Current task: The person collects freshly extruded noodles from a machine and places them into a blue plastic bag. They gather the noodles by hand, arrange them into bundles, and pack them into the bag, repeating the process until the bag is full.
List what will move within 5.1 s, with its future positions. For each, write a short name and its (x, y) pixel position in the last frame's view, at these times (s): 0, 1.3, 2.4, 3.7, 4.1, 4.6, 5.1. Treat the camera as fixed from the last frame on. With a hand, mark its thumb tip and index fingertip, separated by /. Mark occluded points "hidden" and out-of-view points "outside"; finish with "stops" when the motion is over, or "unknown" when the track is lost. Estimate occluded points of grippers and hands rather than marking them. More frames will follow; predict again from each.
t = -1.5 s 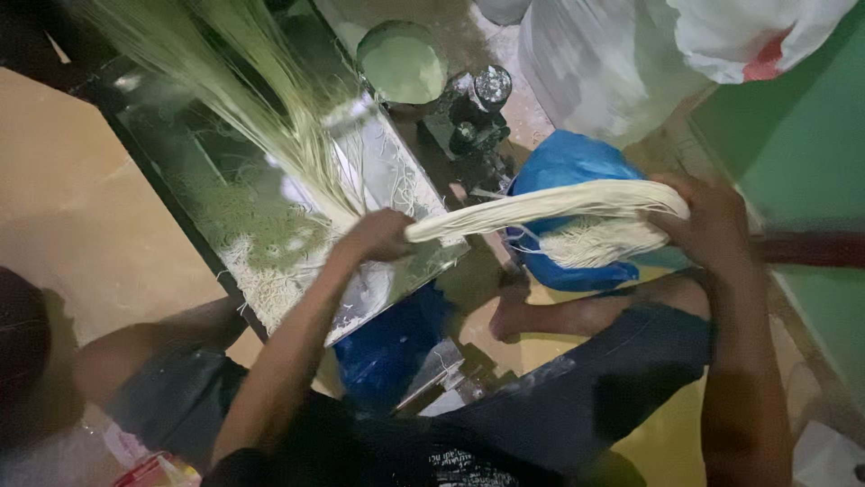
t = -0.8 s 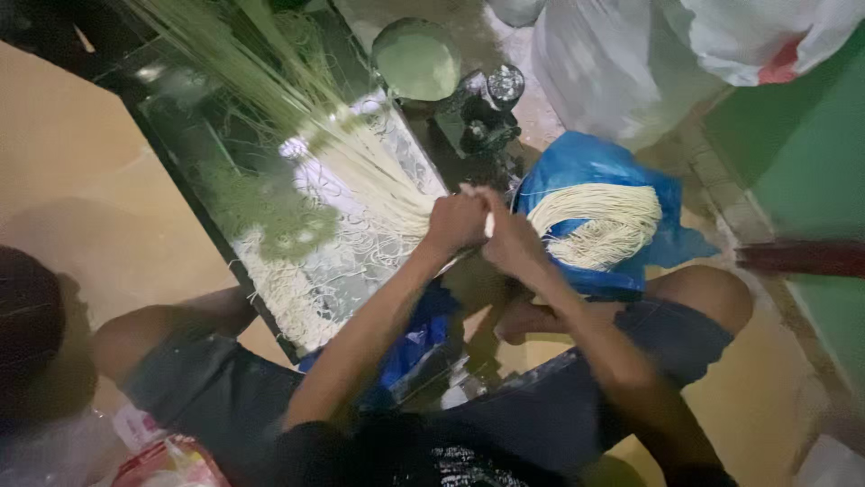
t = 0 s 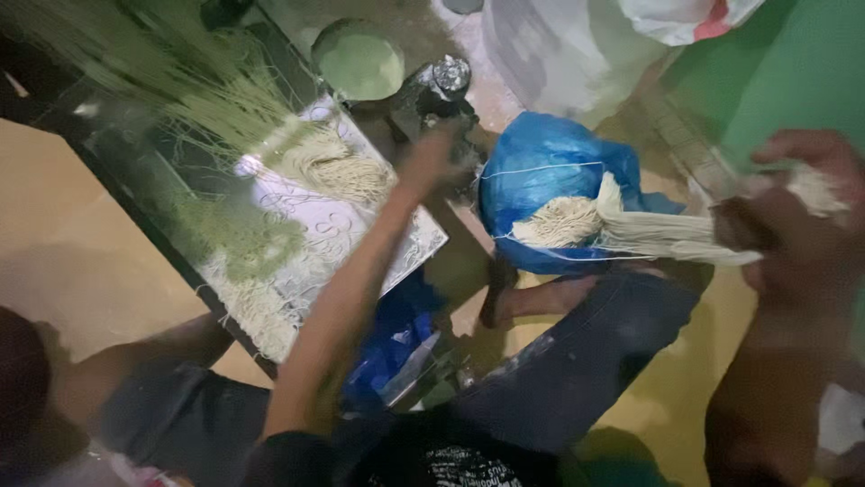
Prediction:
blue plastic bag: (561, 189) (546, 202) (453, 233) (321, 279) (313, 278) (307, 280) (307, 270)
folded bundle of noodles: (615, 230) (568, 204) (403, 274) (289, 292) (265, 282) (261, 305) hidden
left hand: (484, 158)/(470, 110) (584, 100)/(599, 78) (220, 354)/(269, 347) (139, 368)/(159, 316) (113, 362)/(141, 290) (185, 289)/(144, 272) (244, 308)/(270, 281)
right hand: (744, 194)/(754, 176) (593, 175)/(587, 144) (594, 112)/(588, 90) (373, 230)/(364, 209) (263, 291)/(270, 274) (310, 343)/(290, 332) (312, 342)/(293, 341)

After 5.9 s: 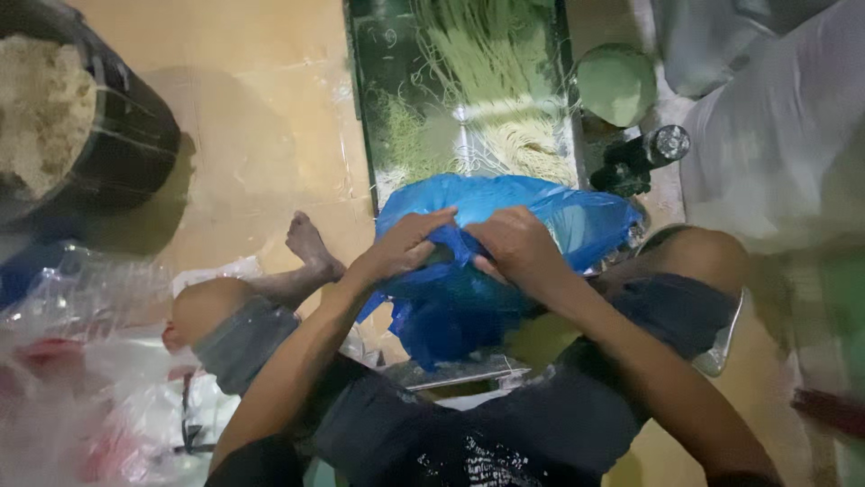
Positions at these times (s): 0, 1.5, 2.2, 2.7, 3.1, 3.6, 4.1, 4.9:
blue plastic bag: (503, 233) (461, 239) (455, 239) (456, 239) (457, 241) (461, 240) (460, 245) (452, 231)
left hand: (432, 246)/(449, 223) (459, 220)/(471, 205) (470, 260)/(474, 246) (474, 265)/(471, 244) (466, 249)/(468, 234) (468, 295)/(480, 275) (420, 231)/(401, 252) (465, 242)/(472, 191)
right hand: (475, 263)/(468, 231) (510, 260)/(491, 241) (508, 263)/(484, 264) (494, 231)/(491, 224) (488, 239)/(481, 244) (486, 223)/(491, 214) (500, 225)/(515, 212) (492, 262)/(473, 262)

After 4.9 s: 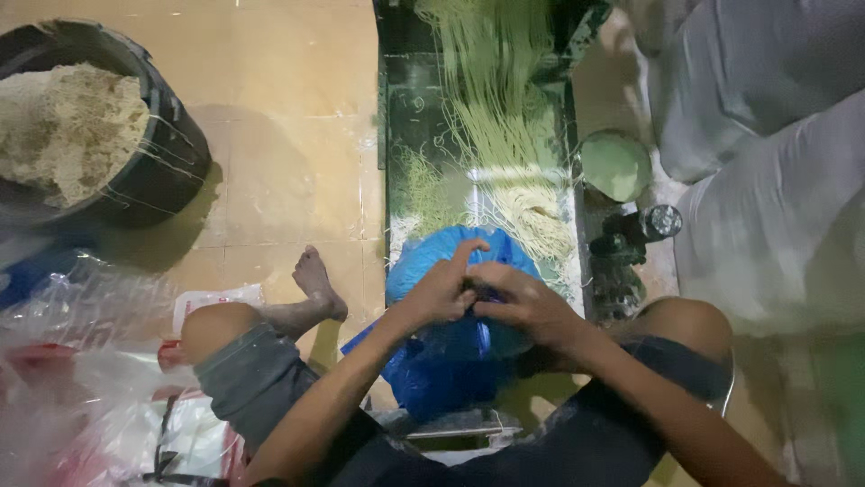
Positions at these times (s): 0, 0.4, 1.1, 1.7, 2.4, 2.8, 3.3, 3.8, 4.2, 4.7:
blue plastic bag: (462, 277) (458, 280) (461, 291) (463, 278) (538, 256) outside outside hidden hidden hidden
pile of long noodles: (511, 156) (511, 156) (511, 156) (511, 156) (511, 156) (511, 156) (511, 156) (511, 156) (510, 155) (491, 149)
handful of noodle scraps: (423, 200) (423, 200) (423, 200) (423, 200) (423, 200) (423, 200) (423, 200) (423, 200) (452, 226) (457, 286)
left hand: (473, 289)/(484, 242) (480, 293)/(464, 269) (482, 307)/(476, 293) (426, 359)/(426, 358) (473, 330)/(476, 309) (395, 221)/(365, 207) (380, 252)/(384, 255) (453, 296)/(455, 268) (448, 200)/(434, 166) (462, 315)/(462, 275)
right hand: (497, 310)/(480, 308) (491, 288)/(492, 276) (486, 298)/(483, 300) (461, 318)/(457, 287) (554, 304)/(555, 282) outside outside (699, 343)/(707, 328) (518, 141)/(545, 126) (481, 223)/(481, 221)

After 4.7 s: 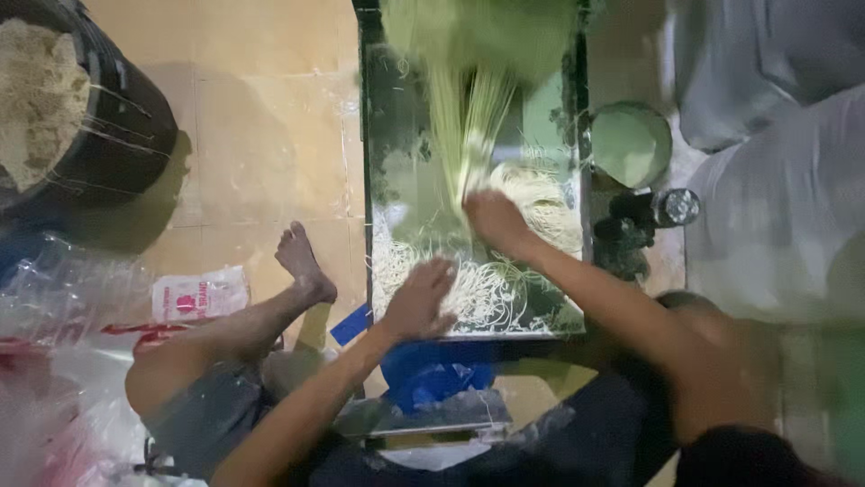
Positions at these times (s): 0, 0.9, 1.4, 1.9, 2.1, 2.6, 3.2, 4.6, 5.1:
pile of long noodles: (487, 129) (475, 164) stops
handful of noodle scraps: (446, 287) (443, 312) (383, 311) (404, 303) (398, 328) (694, 275) hidden hidden hidden
black tub of dough scraps: (61, 108) (61, 108) (61, 108) (61, 108) (61, 108) (61, 108) (61, 108) (122, 151) (135, 205)
left hand: (451, 317)/(452, 273) (427, 324)/(431, 286) (354, 281)/(356, 253) (370, 280)/(369, 254) (392, 288)/(392, 253) (468, 299)/(467, 265) (403, 322)/(397, 292) (139, 201)/(121, 207) (182, 270)/(163, 265)
right hand: (474, 212)/(475, 210) (430, 330)/(469, 285) (370, 326)/(396, 266) (382, 361)/(391, 312) (401, 340)/(395, 315) (677, 252)/(677, 217) (39, 77)/(75, 66) (356, 313)/(385, 271) (440, 390)/(454, 373)

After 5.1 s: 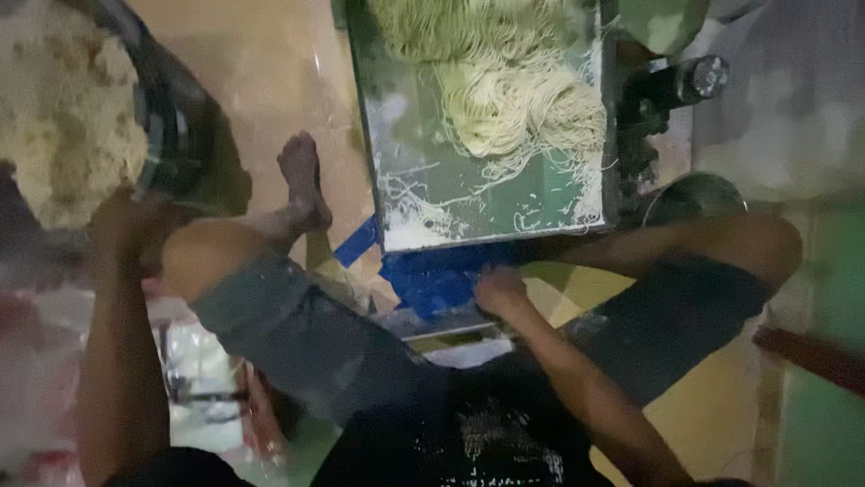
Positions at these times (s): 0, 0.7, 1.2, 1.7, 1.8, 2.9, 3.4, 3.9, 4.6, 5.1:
blue plastic bag: (439, 281) (461, 287) (462, 224) (485, 196) (495, 184) (561, 254) (537, 239) (555, 276) (481, 248) (493, 225)
pile of long noodles: (493, 68) (493, 68) (493, 68) (493, 68) (493, 68) (493, 68) (493, 68) (493, 68) (493, 68) (476, 3)
black tub of dough scraps: (81, 122) (15, 106) stops
left hand: (160, 195)/(136, 192) (464, 293)/(446, 192) (413, 152)/(399, 157) (383, 163)/(376, 131) (370, 155)/(362, 118) (500, 190)/(486, 131) (450, 146)/(463, 122) (485, 180)/(483, 188) (461, 258)/(483, 232) (477, 231)/(478, 170)
right hand: (458, 293)/(469, 277) (480, 228)/(472, 227) (483, 246)/(535, 117) (641, 152)/(624, 135) (653, 150)/(639, 125) (599, 370)/(504, 260) (551, 382)/(611, 237) (582, 371)/(774, 221) (468, 234)/(452, 200) (507, 2)/outside

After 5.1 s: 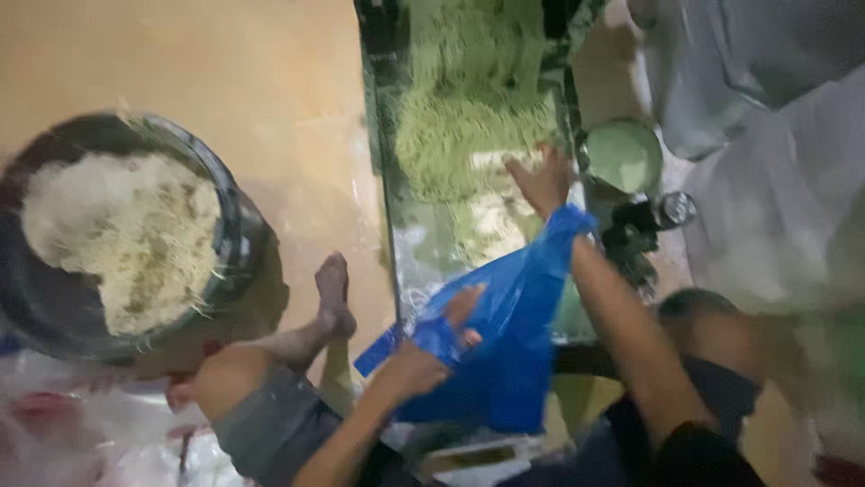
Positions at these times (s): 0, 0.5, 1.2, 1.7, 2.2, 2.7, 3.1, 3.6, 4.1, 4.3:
blue plastic bag: (500, 331) (526, 340) (545, 378) (579, 346) (580, 309) (621, 264) (647, 343) (543, 402) (524, 420) (506, 412)
pile of long noodles: (480, 160) (483, 185) (483, 202) (484, 205) (484, 205) (484, 205) (484, 205) (479, 182) (482, 194) (480, 189)
left hand: (482, 335)/(482, 284) (507, 428)/(520, 370) (504, 477)/(520, 409) (548, 451)/(560, 358) (567, 354)/(549, 279) (557, 391)/(559, 288) (569, 479)/(581, 381) outside/(563, 464) outside/(539, 465) outside/(534, 450)
right hand: (503, 159)/(535, 141) (440, 224)/(452, 184) (496, 229)/(508, 188) (618, 164)/(624, 154) (588, 154)/(594, 144) (640, 62)/(674, 32) (636, 129)/(685, 79) (456, 230)/(479, 179) (487, 270)/(524, 242) (456, 284)/(474, 260)

